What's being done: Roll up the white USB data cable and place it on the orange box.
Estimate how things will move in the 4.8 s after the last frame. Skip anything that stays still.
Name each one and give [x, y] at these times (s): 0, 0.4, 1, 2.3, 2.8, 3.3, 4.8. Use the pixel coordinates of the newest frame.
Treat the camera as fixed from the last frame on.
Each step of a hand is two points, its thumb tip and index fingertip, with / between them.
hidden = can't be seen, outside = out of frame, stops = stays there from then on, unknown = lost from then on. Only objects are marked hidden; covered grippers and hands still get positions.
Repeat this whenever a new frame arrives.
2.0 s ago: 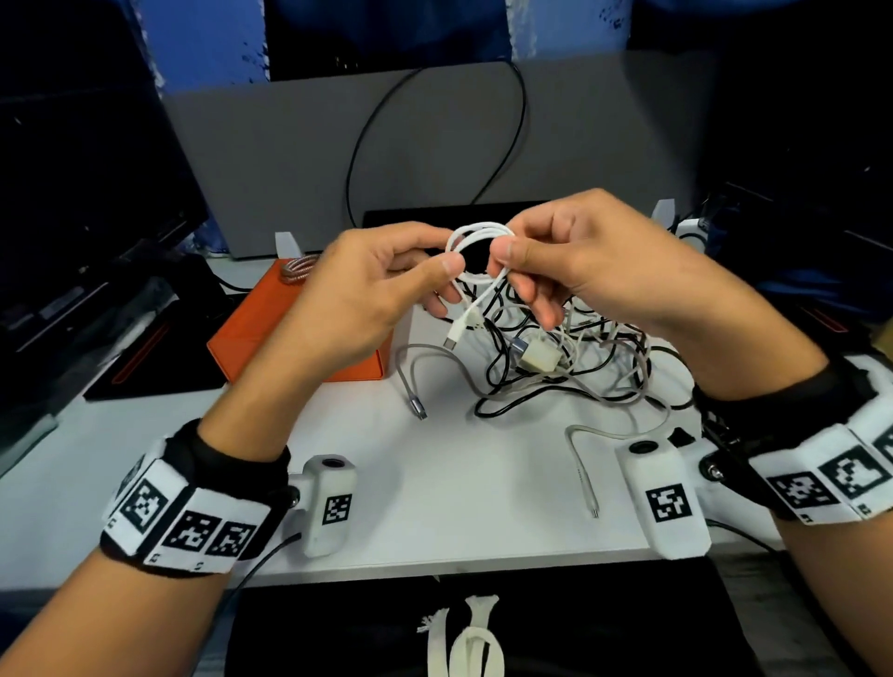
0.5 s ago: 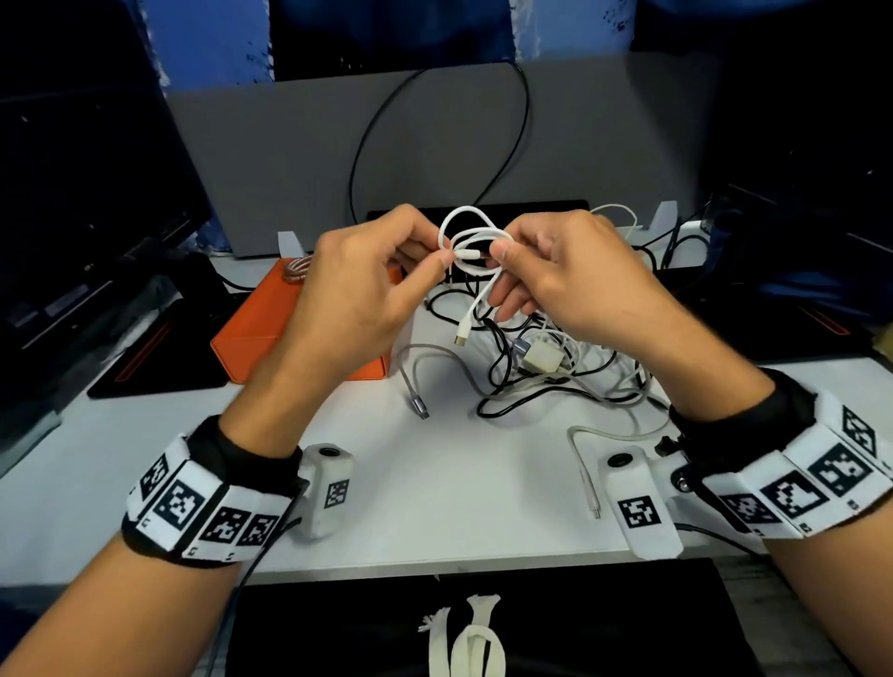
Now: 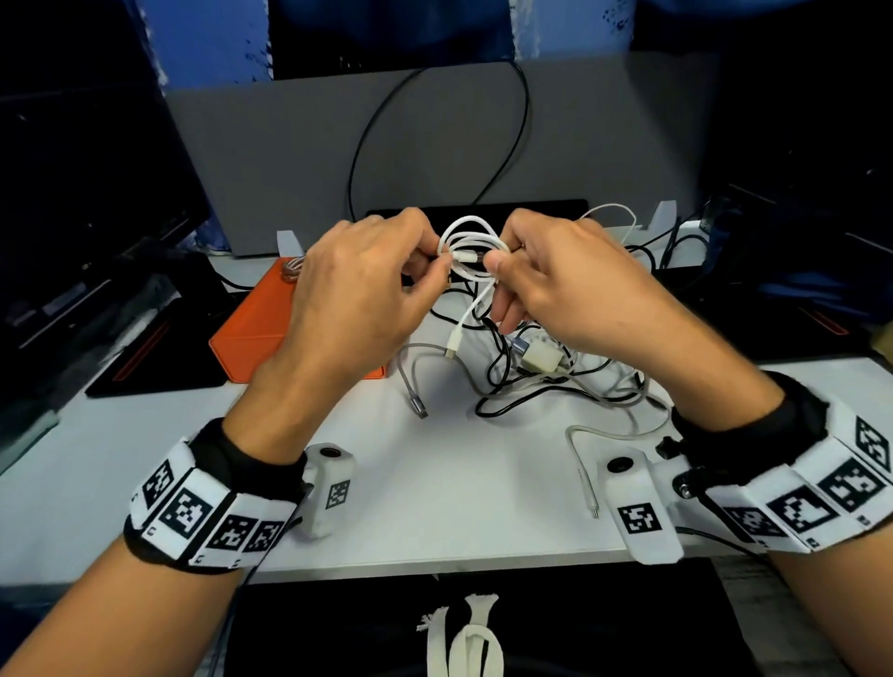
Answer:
thin white USB cable: [472, 251] [473, 257] [480, 255] [452, 237] [462, 233] [455, 222] [406, 219]
left hand: [446, 252]/[428, 258] [477, 280]/[457, 294] [449, 281]/[458, 285] [429, 236]/[437, 262] [436, 241]/[450, 257] [432, 219]/[445, 233] [409, 206]/[416, 183]
right hand: [488, 251]/[505, 278] [487, 254]/[511, 265] [495, 246]/[507, 275] [496, 243]/[497, 258] [496, 214]/[465, 225] [467, 272]/[448, 272] [447, 259]/[424, 258]

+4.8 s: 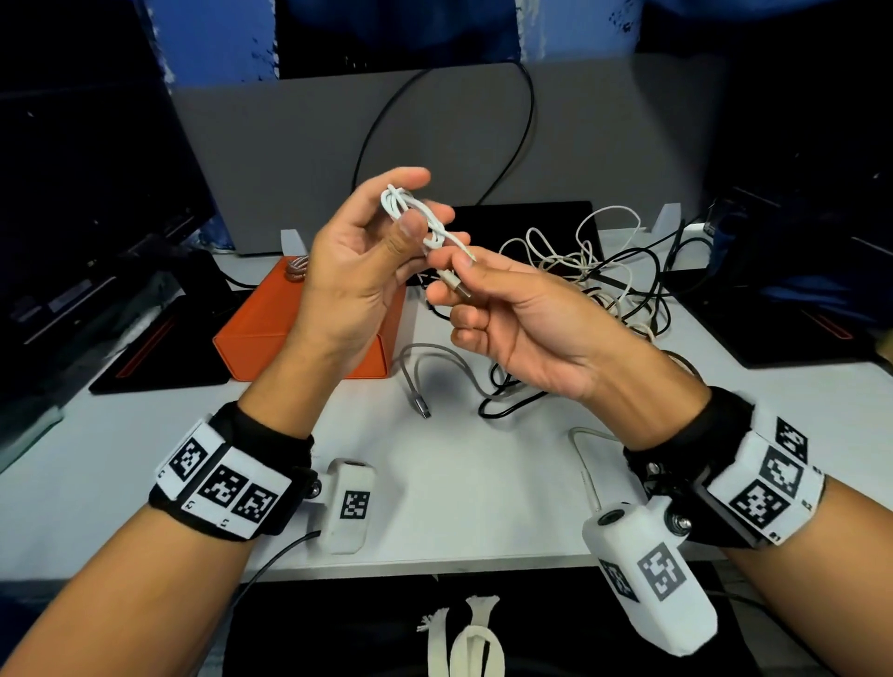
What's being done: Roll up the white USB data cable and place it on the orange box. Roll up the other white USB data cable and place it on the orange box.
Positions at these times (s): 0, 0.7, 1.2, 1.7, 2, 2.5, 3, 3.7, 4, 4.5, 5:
thin white USB cable: [414, 219] [431, 255] [333, 249] [359, 261] [365, 274] [378, 266] [368, 262] stops
thick white USB cable: [593, 431] [593, 431] [593, 431] [593, 431] [593, 431] [593, 431] [593, 431] [593, 431] [581, 336] [582, 327] [607, 289]
left hand: [416, 206]/[423, 183] [420, 239]/[432, 213] [316, 244]/[323, 244] [348, 255]/[357, 247] [350, 263]/[360, 259] [378, 276]/[372, 279] [517, 304]/[520, 284] [538, 310]/[507, 299] [535, 342]/[536, 339] [556, 317]/[554, 309] [556, 271]/[561, 281]
right hand: [453, 259]/[430, 258] [477, 262]/[459, 272] [462, 290]/[458, 298] [449, 321]/[449, 332] [452, 318]/[452, 332] [487, 366]/[510, 381] [511, 372]/[506, 377] [556, 308]/[550, 311] [569, 314]/[558, 315] [562, 301]/[546, 291] [568, 272]/[563, 266]

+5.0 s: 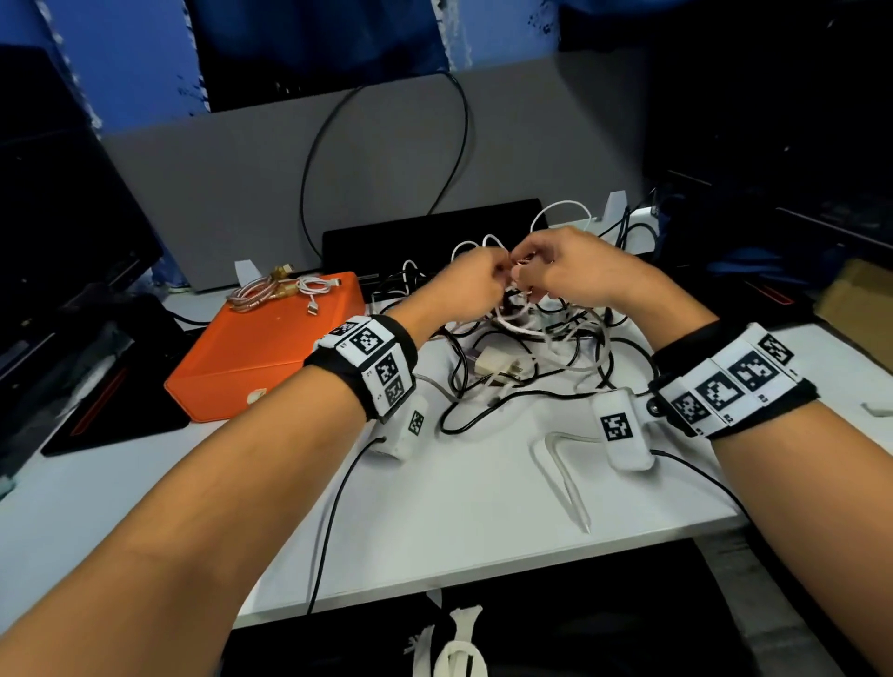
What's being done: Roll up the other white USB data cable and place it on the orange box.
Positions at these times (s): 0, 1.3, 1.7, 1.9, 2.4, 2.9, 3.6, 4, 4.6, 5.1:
thick white USB cable: [523, 293] [446, 268] [466, 257] [457, 273] [448, 157] [408, 336] [358, 290] [341, 321] [342, 282] hidden
left hand: [503, 273]/[510, 282] [367, 135]/[374, 157] [381, 182]/[387, 159] [460, 191]/[476, 165] [248, 89]/[278, 114] [315, 288]/[341, 293] [363, 277]/[403, 286] [355, 254]/[385, 251] [380, 273]/[409, 279] [363, 266]/[395, 291]
right hand: [511, 274]/[506, 268] [542, 187]/[541, 202] [532, 174]/[527, 168] [480, 205]/[474, 205] [534, 201]/[531, 193] [543, 329]/[521, 228] [409, 288]/[413, 304] [409, 369]/[415, 373] [404, 252]/[412, 270] [410, 212]/[425, 252]

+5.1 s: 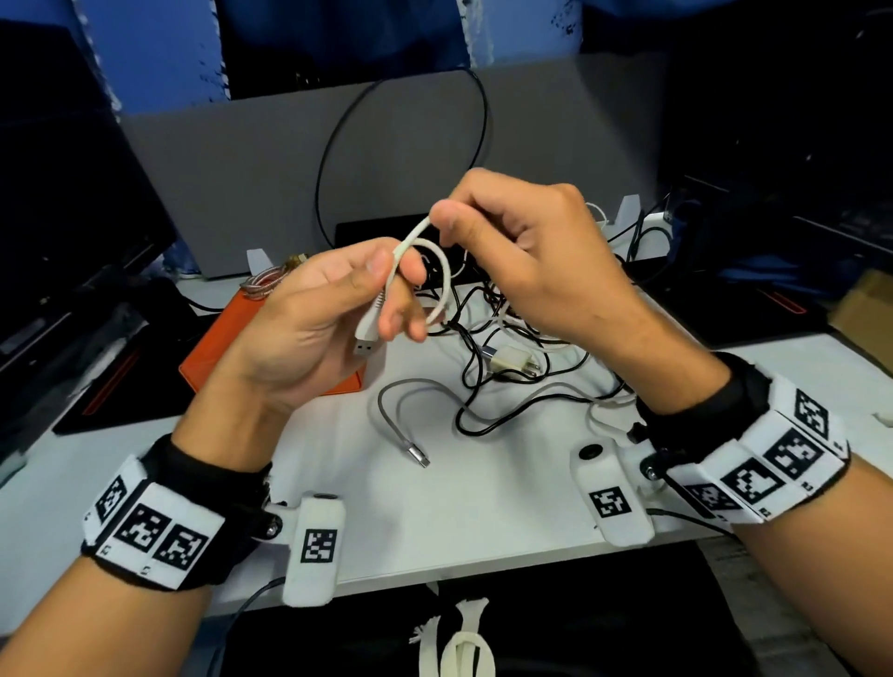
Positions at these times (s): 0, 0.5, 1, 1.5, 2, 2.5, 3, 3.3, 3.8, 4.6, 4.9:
thick white USB cable: [420, 269] [388, 269] [418, 262] [435, 288] [375, 237] [204, 194] [417, 256] [418, 262] [431, 291] [348, 240] [377, 247]
left hand: [397, 255]/[429, 280] [377, 234]/[407, 230] [392, 251]/[423, 273] [412, 254]/[436, 286] [350, 216]/[361, 233] [207, 201]/[169, 196] [383, 243]/[407, 263] [397, 253]/[423, 272] [405, 253]/[427, 283] [340, 217]/[374, 207] [385, 254]/[403, 233]
right hand: [444, 203]/[455, 244] [417, 342]/[448, 361] [438, 232]/[461, 267] [439, 240]/[458, 279] [468, 223]/[465, 247] [580, 210]/[583, 223] [436, 242]/[422, 202] [434, 236]/[428, 276] [436, 246]/[445, 291] [395, 375]/[374, 400] [425, 340]/[392, 363]

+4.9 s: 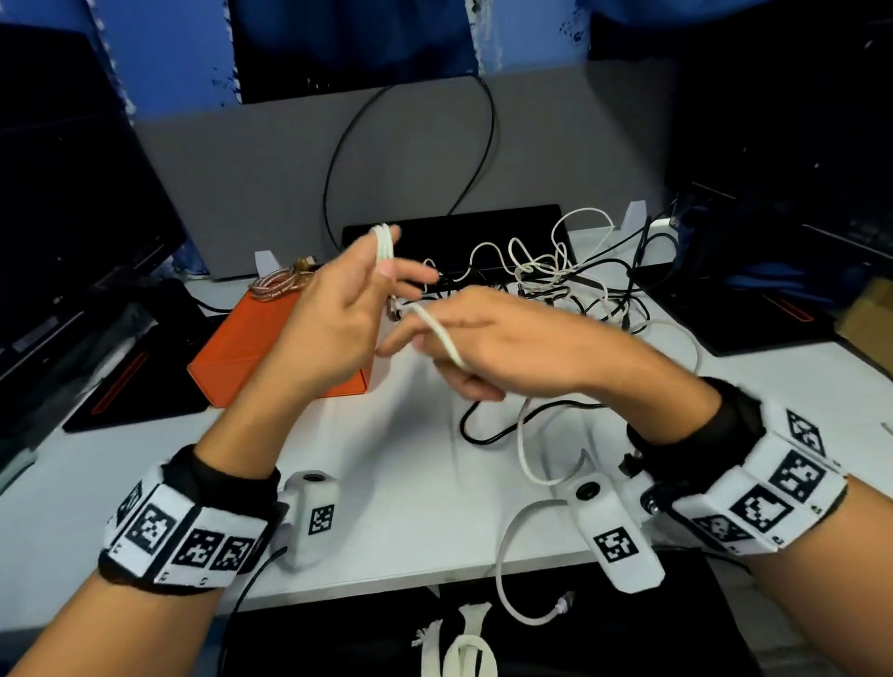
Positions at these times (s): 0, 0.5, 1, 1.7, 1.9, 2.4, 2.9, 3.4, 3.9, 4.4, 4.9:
thick white USB cable: [385, 251] [416, 268] [372, 229] [413, 291] [413, 284] [438, 283] [366, 240] [407, 269] [428, 274] [449, 300] [434, 272]
left hand: [393, 258]/[411, 237] [395, 259]/[411, 293] [340, 207]/[399, 199] [417, 284]/[434, 332] [398, 268]/[417, 308] [414, 255]/[433, 294] [356, 217]/[398, 211] [399, 249]/[431, 298] [406, 246]/[434, 277] [424, 256]/[430, 309] [419, 245]/[438, 264]
right hand: [432, 343]/[399, 365] [502, 200]/[500, 223] [472, 232]/[469, 257] [435, 286]/[455, 302] [428, 255]/[447, 255] [442, 231]/[458, 287] [399, 364]/[418, 372] [427, 251]/[447, 255] [430, 234]/[426, 290] [433, 247]/[460, 293] [448, 217]/[447, 266]

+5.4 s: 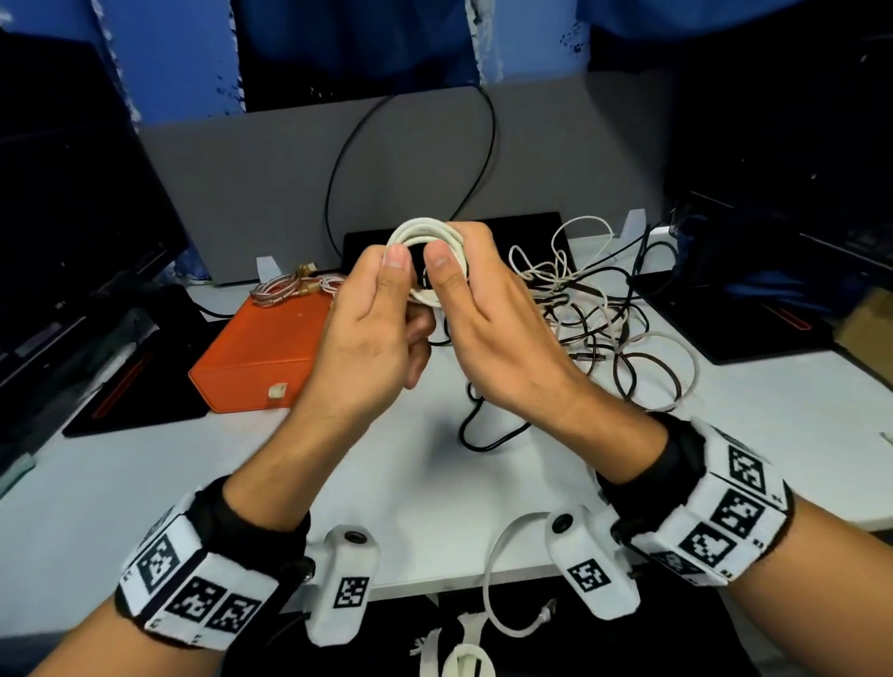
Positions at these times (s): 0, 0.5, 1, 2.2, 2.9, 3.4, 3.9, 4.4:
thick white USB cable: [426, 257] [444, 257] [446, 262] [420, 284] [431, 284] [423, 272] [433, 279] [438, 283]
left hand: [398, 247]/[419, 288] [420, 257]/[421, 314] [415, 267]/[411, 313] [412, 248]/[400, 243] [435, 273]/[440, 287] [406, 256]/[419, 283] [418, 263]/[424, 301] [418, 273]/[428, 306]
right hand: [435, 246]/[424, 251] [449, 229]/[452, 276] [450, 238]/[480, 281] [421, 259]/[431, 308] [434, 256]/[449, 302] [475, 257]/[475, 287] [463, 249]/[458, 265] [465, 229]/[453, 238]

